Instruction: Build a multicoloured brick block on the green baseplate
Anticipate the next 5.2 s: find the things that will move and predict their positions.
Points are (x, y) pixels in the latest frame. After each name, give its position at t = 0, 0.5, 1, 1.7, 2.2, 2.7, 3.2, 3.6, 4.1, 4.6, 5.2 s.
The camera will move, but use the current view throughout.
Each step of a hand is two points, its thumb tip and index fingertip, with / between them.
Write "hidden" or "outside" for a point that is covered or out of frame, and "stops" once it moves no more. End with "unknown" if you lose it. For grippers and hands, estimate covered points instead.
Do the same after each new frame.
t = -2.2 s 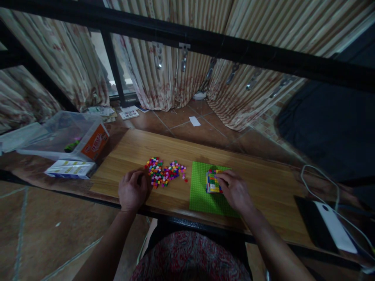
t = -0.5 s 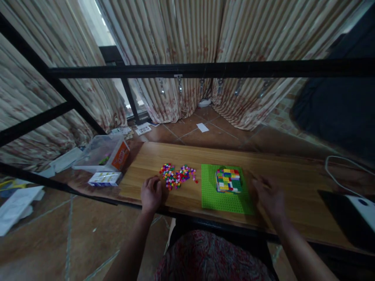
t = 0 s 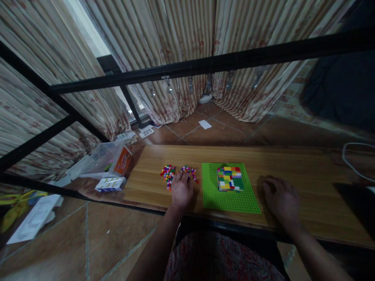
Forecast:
left hand: (190, 180)/(191, 178) (191, 172)/(194, 171) (190, 169)/(193, 172) (218, 166)/(223, 160) (222, 167)/(225, 159) (223, 168)/(224, 163) (221, 168)/(222, 162) (189, 174)/(192, 173) (194, 171)/(196, 172) (200, 170)/(202, 172) (222, 171)/(225, 172)

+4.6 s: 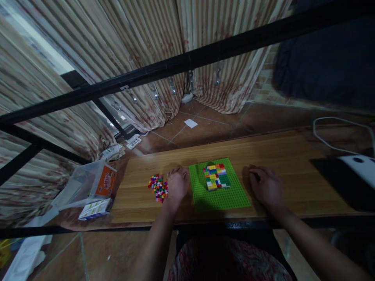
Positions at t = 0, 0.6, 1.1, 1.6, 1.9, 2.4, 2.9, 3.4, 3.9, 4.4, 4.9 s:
small red brick: (186, 186) (186, 186) (186, 186) (186, 186) (186, 186) (186, 186) (186, 186) (186, 186) (191, 177) (206, 171) (205, 171)
left hand: (187, 174)/(189, 176) (207, 171)/(210, 172) (205, 170)/(210, 170) (206, 167)/(207, 168) (206, 167)/(209, 168) (205, 168)/(209, 169) (178, 187)/(182, 186) (182, 185)/(186, 186) (193, 177)/(196, 177) (207, 171)/(209, 171) (205, 172)/(209, 169)

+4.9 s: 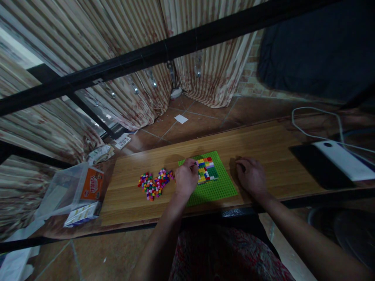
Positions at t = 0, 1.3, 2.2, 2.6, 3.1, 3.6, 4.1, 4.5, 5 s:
small pink brick: hidden hidden hidden hidden hidden (180, 177) (195, 167) stops
left hand: (194, 167)/(198, 164) (177, 173)/(180, 173) (176, 184)/(179, 184) (178, 181)/(180, 182) (180, 180)/(182, 182) (185, 175)/(188, 175) (198, 168)/(200, 168) (198, 167)/(197, 166) (199, 168)/(197, 167)

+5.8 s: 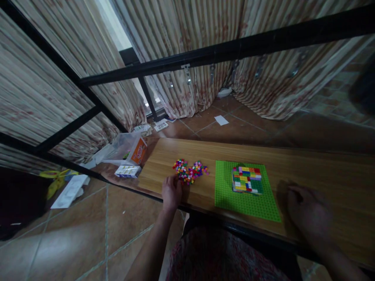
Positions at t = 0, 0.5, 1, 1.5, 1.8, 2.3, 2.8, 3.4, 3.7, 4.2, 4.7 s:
small yellow brick: hidden hidden hidden hidden hidden hidden hidden (231, 164) (237, 166) stops
left hand: (178, 182)/(177, 177) (185, 180)/(187, 176) (180, 174)/(182, 171) (182, 172)/(184, 169) (184, 171)/(187, 167) (182, 170)/(185, 168) (184, 168)/(187, 167) (233, 164)/(235, 164) (238, 166)/(237, 167) (239, 166)/(239, 168) (241, 166)/(240, 168)

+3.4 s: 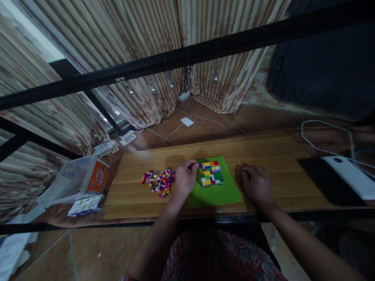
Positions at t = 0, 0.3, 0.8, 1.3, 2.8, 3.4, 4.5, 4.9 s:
small yellow brick: (195, 165) (201, 165) (202, 166) (203, 165) hidden hidden hidden hidden
left hand: (197, 165)/(199, 164) (201, 165)/(201, 166) (202, 165)/(203, 166) (203, 165)/(204, 165) (161, 203)/(161, 200) (159, 199)/(161, 196) (197, 166)/(201, 168) (199, 166)/(201, 167)

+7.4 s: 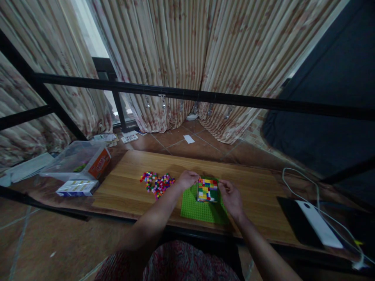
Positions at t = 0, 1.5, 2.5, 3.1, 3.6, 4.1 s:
small magenta brick: hidden hidden (174, 184) (174, 180) (200, 177) (198, 177)
left hand: (200, 177)/(201, 180) (199, 179)/(201, 181) (158, 203)/(156, 198) (157, 195)/(155, 197) stops
right hand: (220, 184)/(218, 182) (207, 181)/(207, 180) (177, 182)/(171, 185) (175, 181)/(171, 183) (202, 177)/(199, 178) (199, 177)/(195, 176)

